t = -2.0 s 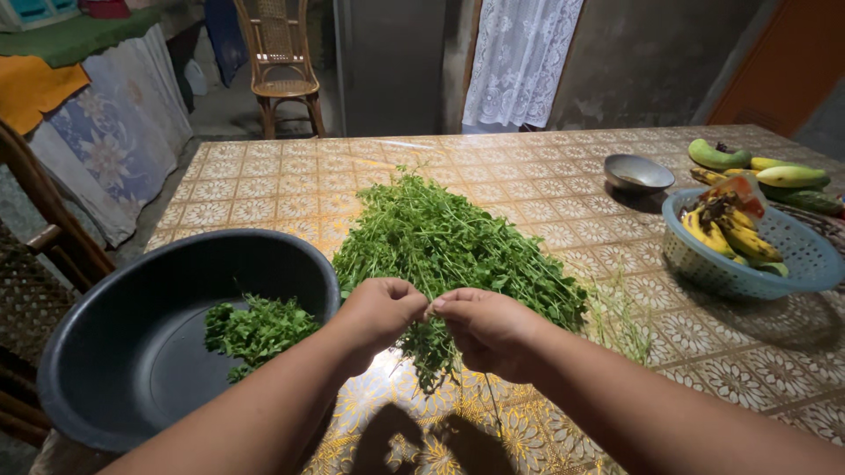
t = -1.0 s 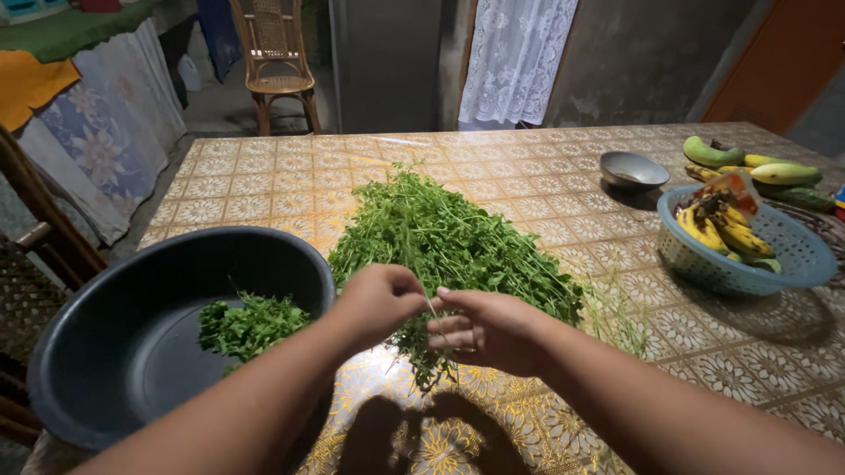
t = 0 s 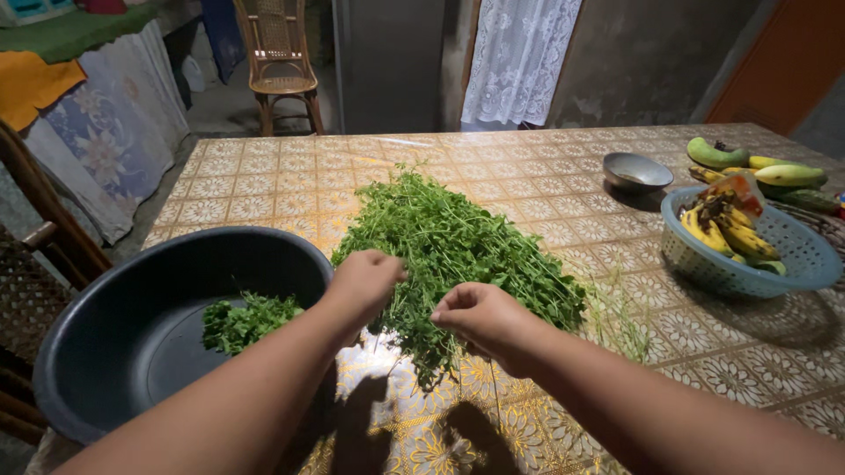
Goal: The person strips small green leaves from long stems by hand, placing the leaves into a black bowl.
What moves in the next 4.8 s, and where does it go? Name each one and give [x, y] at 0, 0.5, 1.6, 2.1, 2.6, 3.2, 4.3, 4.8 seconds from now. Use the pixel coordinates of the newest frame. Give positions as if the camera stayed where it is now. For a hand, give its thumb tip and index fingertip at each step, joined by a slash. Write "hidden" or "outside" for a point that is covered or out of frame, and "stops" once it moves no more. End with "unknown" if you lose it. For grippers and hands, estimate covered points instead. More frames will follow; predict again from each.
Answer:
thin green stem: [462, 339] [469, 353] [451, 354] [458, 348] [458, 354] [463, 342] [484, 343] [609, 301]
left hand: [403, 265]/[401, 278] [416, 286]/[410, 287] [421, 322]/[411, 322] [388, 300]/[399, 302] [409, 285]/[410, 286] [417, 315]/[417, 309] [405, 284]/[429, 252] [429, 268]/[421, 213]
right hand: [433, 319]/[441, 319] [435, 336]/[436, 334] [431, 318]/[436, 319] [435, 308]/[445, 312] [438, 310]/[445, 315] [435, 308]/[444, 315] [445, 305]/[447, 310] [581, 293]/[580, 299]

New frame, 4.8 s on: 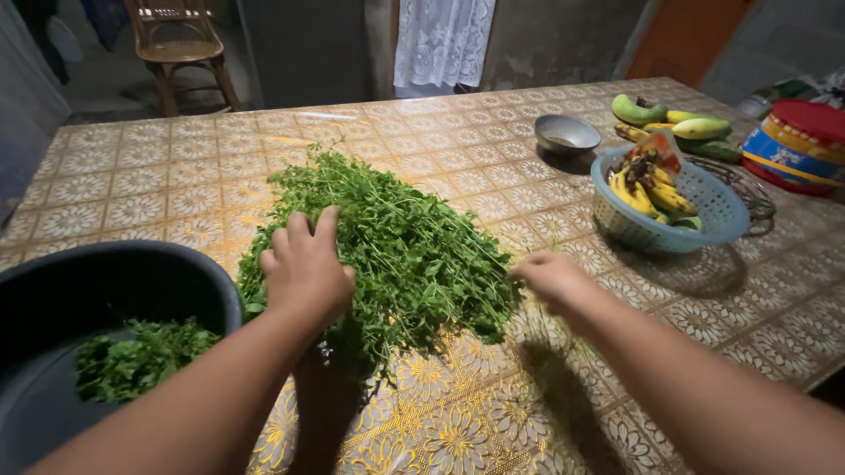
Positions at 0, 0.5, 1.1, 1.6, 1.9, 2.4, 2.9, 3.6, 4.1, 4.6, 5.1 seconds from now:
left hand: [346, 270]/[330, 208] [352, 263]/[331, 210] [368, 271]/[360, 241] [369, 319]/[328, 309] [315, 277]/[305, 255] [353, 237]/[359, 245] [286, 213]/[307, 217] [322, 241]/[337, 238] [302, 231]/[321, 239] [174, 224]/[185, 232] [204, 159]/[239, 166]
right hand: [515, 274]/[515, 281] [516, 255]/[528, 244] [492, 276]/[495, 271] [445, 268]/[450, 251] [380, 305]/[373, 288] [358, 239]/[351, 272] [404, 226]/[404, 234] [408, 239]/[404, 200] [419, 224]/[432, 185] [363, 278]/[373, 252] [372, 301]/[353, 279]

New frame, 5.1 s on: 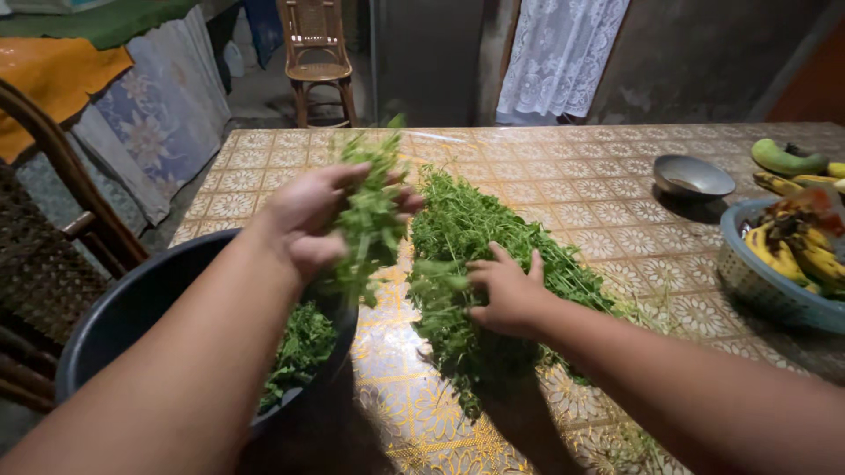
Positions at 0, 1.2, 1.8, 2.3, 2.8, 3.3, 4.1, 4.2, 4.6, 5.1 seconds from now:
pile of leafy green stems: [479, 261] [489, 278] [486, 276] [496, 282] stops
thin green stem: hidden hidden [429, 270] [439, 271] [438, 255] [418, 298] [410, 319] [408, 317] [410, 329] [414, 315]
left hand: [366, 169]/[393, 178] [424, 276]/[430, 276] [427, 237]/[439, 243] [420, 257]/[424, 261] [416, 232]/[424, 238] [418, 302]/[417, 296] [366, 255]/[378, 261] [393, 272]/[395, 273] [401, 325]/[404, 319] [330, 270]/[339, 276]
right hand: [476, 319]/[460, 294] [524, 244]/[527, 252] [518, 268]/[549, 246] [480, 270]/[472, 268] [449, 248]/[445, 253] [422, 287]/[416, 287] [412, 331]/[414, 331] [411, 334]/[413, 334] [415, 335]/[417, 327] [423, 304]/[411, 320]

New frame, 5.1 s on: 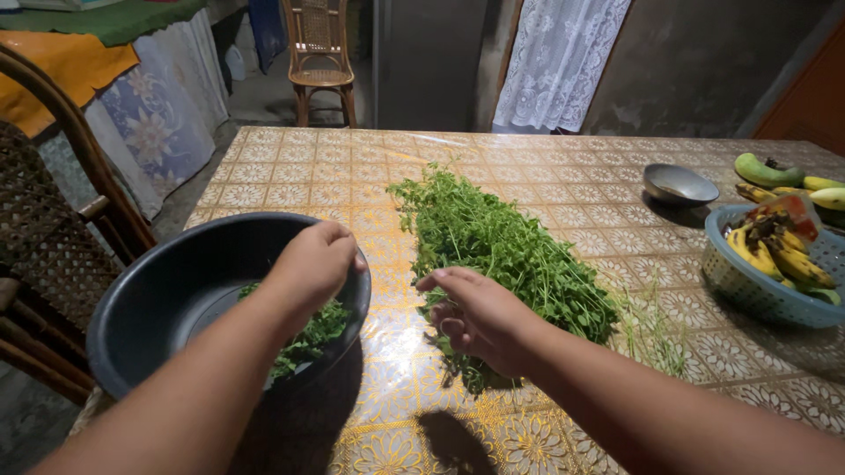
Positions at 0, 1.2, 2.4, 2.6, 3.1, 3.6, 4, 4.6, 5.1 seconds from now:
thin green stem: [426, 290] [425, 279] [654, 332] hidden hidden hidden hidden hidden hidden
thin green stem: hidden hidden hidden [483, 293] [455, 253] [414, 199] [418, 235] [441, 241] [445, 239]
left hand: [350, 250]/[357, 257] [391, 259]/[394, 254] [485, 293]/[477, 287] [481, 300]/[473, 299] [448, 238]/[447, 248] [397, 177]/[403, 176] [419, 212]/[419, 215] [432, 253]/[429, 265] [433, 244]/[433, 252]
right hand: [435, 280]/[424, 295] [433, 275]/[420, 282] [649, 326]/[684, 333] [619, 310]/[669, 291] [479, 337]/[471, 302] [472, 313]/[459, 279] [424, 260]/[430, 251] [451, 245]/[443, 251] [459, 242]/[455, 243]

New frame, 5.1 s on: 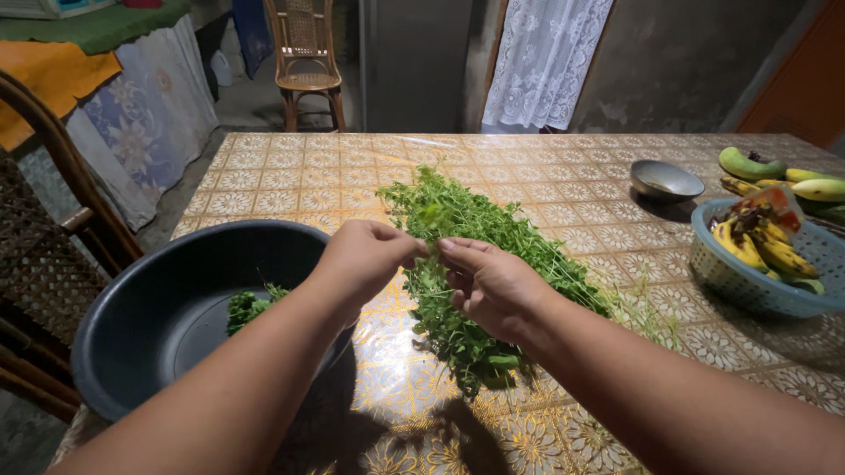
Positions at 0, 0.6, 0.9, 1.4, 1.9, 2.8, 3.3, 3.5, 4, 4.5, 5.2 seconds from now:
thin green stem: [433, 240] [431, 239] [417, 235] [424, 252] [432, 256] [423, 259] [419, 270] [414, 282] [506, 277] [650, 331] hidden
left hand: [421, 246]/[422, 254] [381, 236]/[382, 240] [382, 200]/[399, 214] [420, 272]/[417, 264] [383, 231]/[387, 240] [410, 250]/[409, 250] [403, 273]/[403, 268] [402, 294]/[393, 285] [289, 299]/[294, 283] [474, 283]/[471, 279] [451, 245]/[457, 228]
right hand: [447, 243]/[443, 244] [442, 248]/[440, 249] [426, 265]/[428, 264] [428, 275]/[431, 271] [436, 266]/[438, 266] [430, 269]/[435, 270] [426, 272]/[432, 273] [422, 282]/[427, 283] [497, 274]/[494, 274] [649, 331]/[678, 328] [476, 281]/[471, 274]

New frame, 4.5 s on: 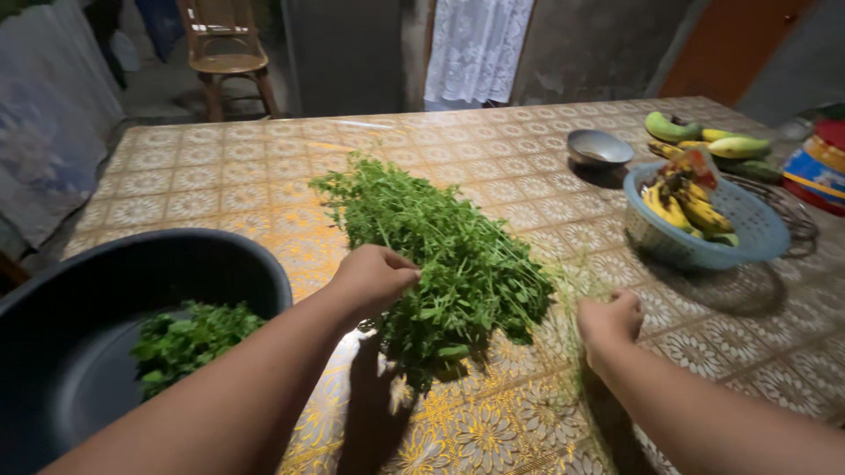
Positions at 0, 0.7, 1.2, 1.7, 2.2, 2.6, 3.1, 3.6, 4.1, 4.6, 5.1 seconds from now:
broad-leaved green sprig: hidden [401, 261] [365, 239] [326, 232] [332, 266] [336, 268] [345, 275] [366, 290] [602, 324] [610, 334] [610, 334]
left hand: [416, 278]/[413, 273] [384, 242]/[389, 222] [324, 199]/[327, 179] [292, 184]/[293, 155] [314, 200]/[330, 187] [329, 204]/[322, 203] [339, 264]/[342, 257] [288, 233]/[291, 237] [367, 272]/[364, 262] [404, 300]/[406, 294] [393, 243]/[396, 245]
right hand: [593, 301]/[619, 295] [416, 277]/[413, 268] [438, 343]/[428, 318] [411, 268]/[381, 245] [364, 238]/[356, 241] [358, 250]/[352, 249] [358, 255]/[360, 254] [371, 273]/[375, 282] [587, 278]/[591, 285] [576, 269]/[677, 243] [420, 324]/[412, 293]

